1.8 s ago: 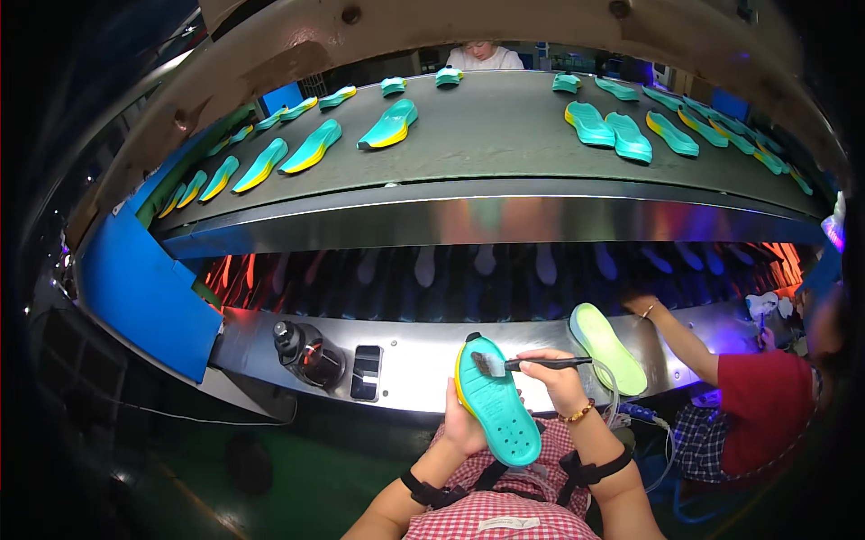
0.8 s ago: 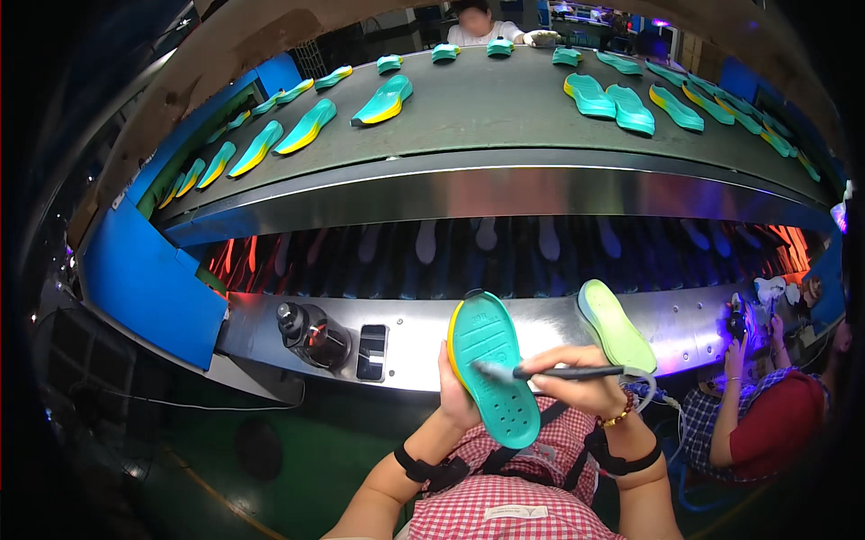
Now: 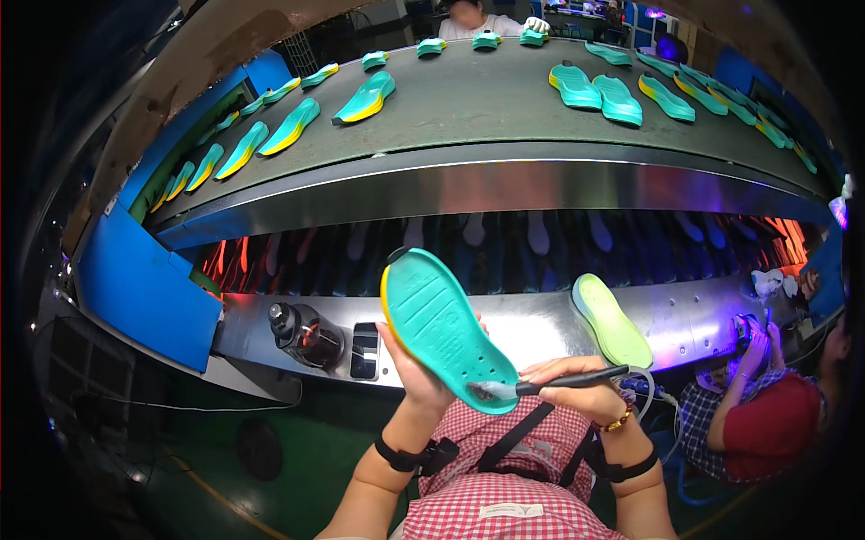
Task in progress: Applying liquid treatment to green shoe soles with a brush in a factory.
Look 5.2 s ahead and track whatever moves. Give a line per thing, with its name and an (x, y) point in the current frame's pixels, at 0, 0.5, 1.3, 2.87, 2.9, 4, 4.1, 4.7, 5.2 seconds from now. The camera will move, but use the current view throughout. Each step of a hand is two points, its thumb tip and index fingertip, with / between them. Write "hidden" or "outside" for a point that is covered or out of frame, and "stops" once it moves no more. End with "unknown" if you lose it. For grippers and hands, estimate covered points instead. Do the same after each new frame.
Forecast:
teal and yellow shoe sole: (443, 331) (532, 341) (516, 379) (491, 329) (494, 326) (566, 319) (585, 343) (571, 372) (567, 342)
black-handled brush with tube: (551, 385) (547, 407) (587, 392) (581, 383) (583, 380) (596, 419) (590, 402) (604, 394) (607, 340)
left hand: (380, 325)/(454, 296) (477, 347)/(512, 340) (469, 369)/(499, 367) (422, 317)/(490, 292) (430, 314)/(492, 289) (498, 323)/(545, 321) (527, 341)/(553, 343) (541, 365)/(554, 361) (520, 342)/(547, 339)
right hand: (544, 398)/(532, 383) (535, 422)/(523, 411) (578, 406)/(566, 392) (577, 402)/(568, 386) (579, 391)/(571, 375) (587, 434)/(575, 422) (586, 418)/(570, 406) (608, 406)/(589, 398) (603, 345)/(594, 336)

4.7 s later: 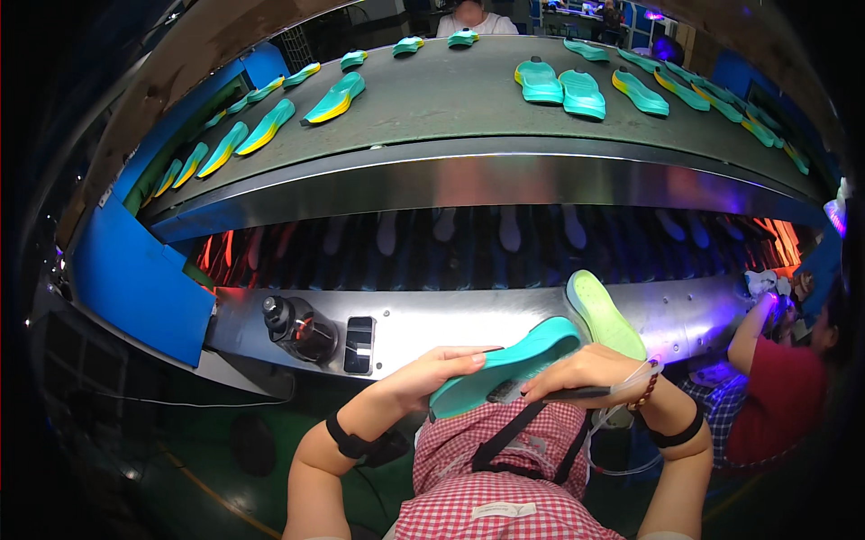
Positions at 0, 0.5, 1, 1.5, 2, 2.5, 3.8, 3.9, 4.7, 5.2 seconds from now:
teal and yellow shoe sole: (506, 367) (507, 337) (487, 329) (487, 319) (510, 318) (419, 85) stops
teal and yellow shoe sole: (538, 81) (538, 81) (538, 81) (538, 81) (538, 81) (538, 81) (559, 112) (573, 127) (524, 347) (510, 334)
black-handled brush with tube: (551, 393) (560, 337) (527, 393) (554, 370) (544, 364) (611, 354) (604, 357) (614, 363) (569, 346) (605, 338)
left hand: (485, 359)/(504, 356) (470, 336)/(500, 334) (457, 329)/(485, 324) (468, 320)/(482, 308) (493, 325)/(495, 311) (407, 125)/(450, 114) (569, 136)/(557, 127) (565, 137)/(554, 119) (518, 330)/(521, 337) (467, 313)/(517, 313)
right hand: (556, 405)/(535, 396) (555, 342)/(546, 333) (515, 398)/(510, 386) (544, 376)/(534, 359) (523, 385)/(506, 375) (601, 357)/(594, 339) (602, 353)/(601, 330) (613, 357)/(614, 334) (537, 366)/(523, 339) (591, 348)/(593, 325)

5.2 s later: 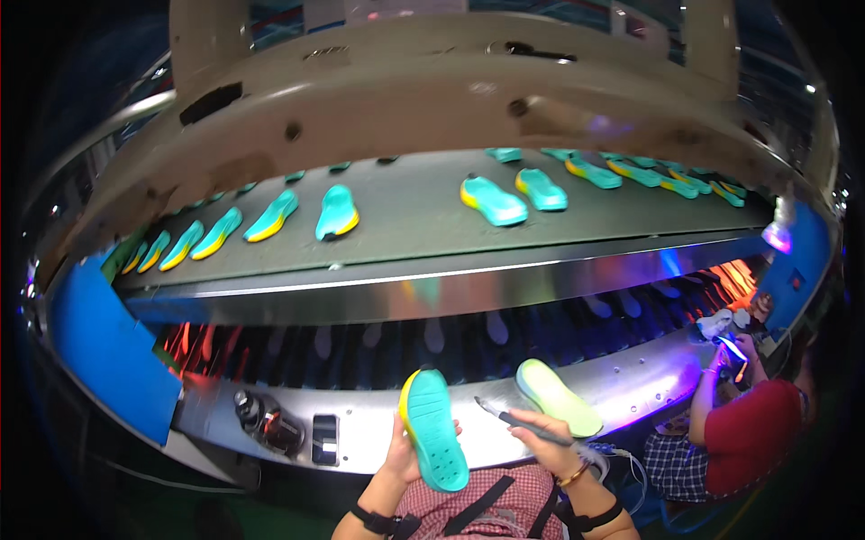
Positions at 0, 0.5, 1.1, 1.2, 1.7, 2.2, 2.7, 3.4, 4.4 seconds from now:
teal and yellow shoe sole: (434, 429) (457, 444) (443, 431) (432, 431) (456, 436) (415, 416) (418, 413) (494, 414) (455, 433)
black-handled brush with tube: (527, 425) (502, 419) (472, 451) (492, 470) (506, 429) (513, 471) (515, 461) (524, 469) (553, 465)
left hand: (395, 412)/(445, 410) (412, 423)/(469, 417) (401, 419)/(447, 408) (386, 418)/(437, 407) (404, 413)/(460, 402) (354, 414)/(422, 393) (353, 409)/(422, 385) (451, 430)/(480, 429) (443, 439)/(442, 414)
right hand: (513, 436)/(513, 415) (498, 423)/(492, 413) (462, 455)/(455, 440) (482, 482)/(473, 469) (489, 444)/(479, 433) (503, 483)/(490, 472) (506, 475)/(495, 465) (518, 478)/(504, 467) (544, 483)/(532, 472)

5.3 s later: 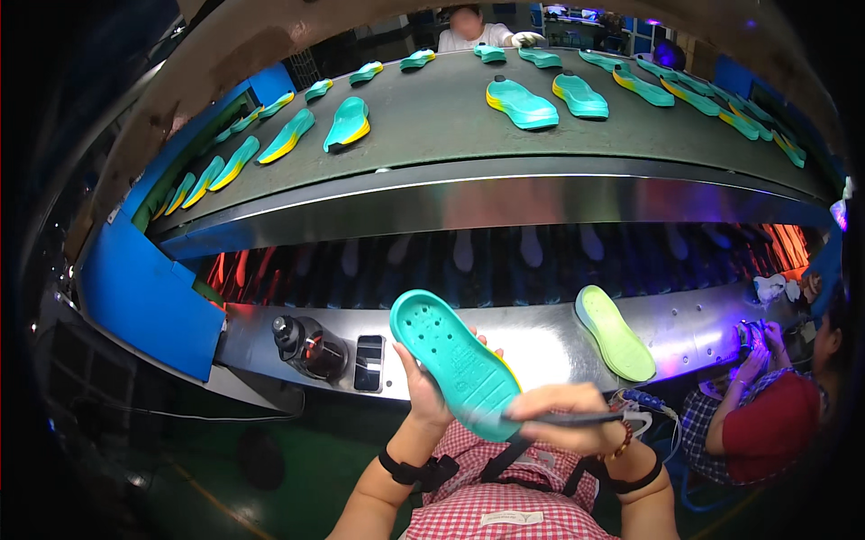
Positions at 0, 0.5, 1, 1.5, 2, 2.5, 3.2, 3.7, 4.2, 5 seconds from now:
teal and yellow shoe sole: (457, 364) (472, 312) (488, 311) (506, 311) (548, 380) (534, 364) (523, 344) (520, 343) (509, 211) (441, 104)
teal and yellow shoe sole: (522, 104) (522, 104) (522, 104) (522, 104) (522, 104) (522, 104) (522, 104) (522, 104) (522, 104) (562, 111)
black-handled brush with tube: (543, 418) (547, 386) (554, 403) (562, 434) (572, 430) (587, 399) (574, 354) (540, 371) (628, 341) (646, 367)
left hand: (386, 346)/(458, 321) (420, 347)/(483, 318) (439, 341)/(493, 314) (451, 325)/(507, 313) (516, 369)/(535, 371) (503, 363)/(531, 360) (494, 345)/(522, 341) (502, 345)/(520, 337) (465, 219)/(512, 205) (561, 142)/(546, 129)
right hand: (525, 432)/(515, 416) (541, 403)/(534, 384) (544, 410)/(535, 393) (547, 450)/(536, 437) (572, 437)/(548, 433) (581, 417)/(561, 402) (564, 353)/(563, 343) (530, 381)/(534, 355) (669, 338)/(641, 334) (651, 363)/(649, 370)

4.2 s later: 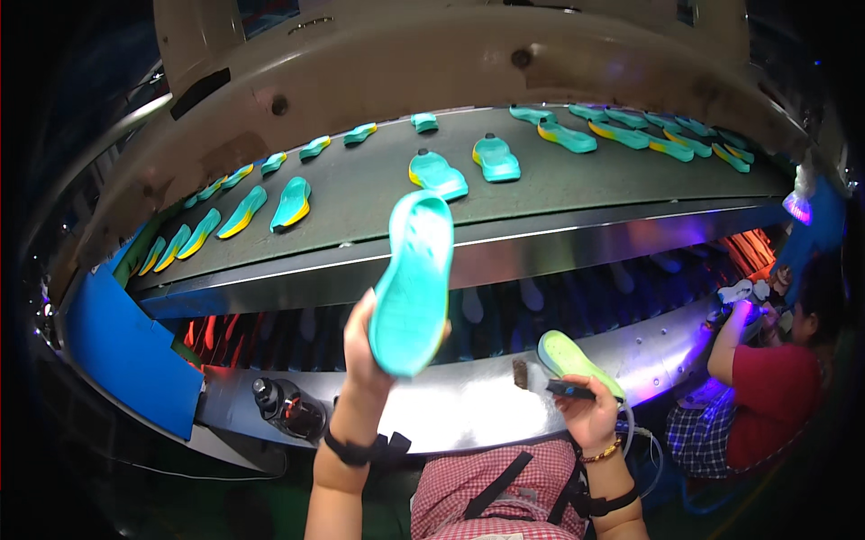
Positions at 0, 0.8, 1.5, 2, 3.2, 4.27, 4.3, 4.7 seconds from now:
teal and yellow shoe sole: (412, 283) (363, 190) stops
teal and yellow shoe sole: (438, 174) (478, 178) (463, 306) (486, 421) (480, 417) (443, 389) (446, 389) (488, 370)
black-handled brush with tube: (554, 385) (587, 405) (595, 392) (532, 401) (532, 421) (541, 443) (542, 445) (537, 437)
left hand: (374, 294)/(418, 278) (480, 208)/(466, 197) (428, 351)/(449, 327) (433, 402)/(497, 395) (427, 396)/(487, 385) (374, 387)/(448, 361) (375, 386)/(450, 362) (444, 400)/(480, 382)
right hand: (597, 376)/(567, 377) (592, 401)/(590, 407) (591, 398)/(588, 382) (526, 407)/(519, 395) (515, 434)/(503, 420) (532, 453)/(519, 441) (534, 457)/(520, 447) (528, 451)/(515, 437)

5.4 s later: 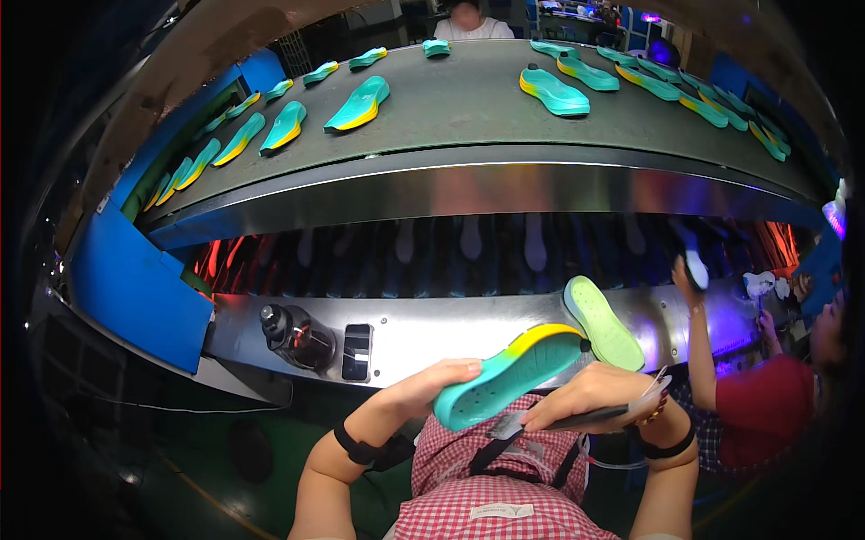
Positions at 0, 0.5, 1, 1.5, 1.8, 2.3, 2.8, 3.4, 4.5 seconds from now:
teal and yellow shoe sole: (510, 375) (491, 364) (481, 361) (476, 353) (458, 335) (491, 305) (504, 297) (557, 357) (555, 346)
black-handled brush with tube: (561, 420) (560, 395) (546, 367) (536, 393) (548, 407) (553, 394) (566, 393) (578, 416) (584, 370)
left hand: (475, 368)/(498, 375) (440, 356)/(475, 353) (424, 330)/(495, 322) (419, 325)/(502, 314) (392, 317)/(471, 300) (438, 328)/(494, 305) (448, 322)/(500, 303) (523, 351)/(549, 347) (526, 340)/(545, 334)
right hand: (557, 433)/(533, 427) (555, 410)/(542, 396) (532, 378)/(526, 361) (523, 404)/(518, 384) (538, 420)/(529, 404) (543, 406)/(532, 390) (559, 405)/(546, 389) (574, 427)/(555, 418) (567, 377)/(556, 368)

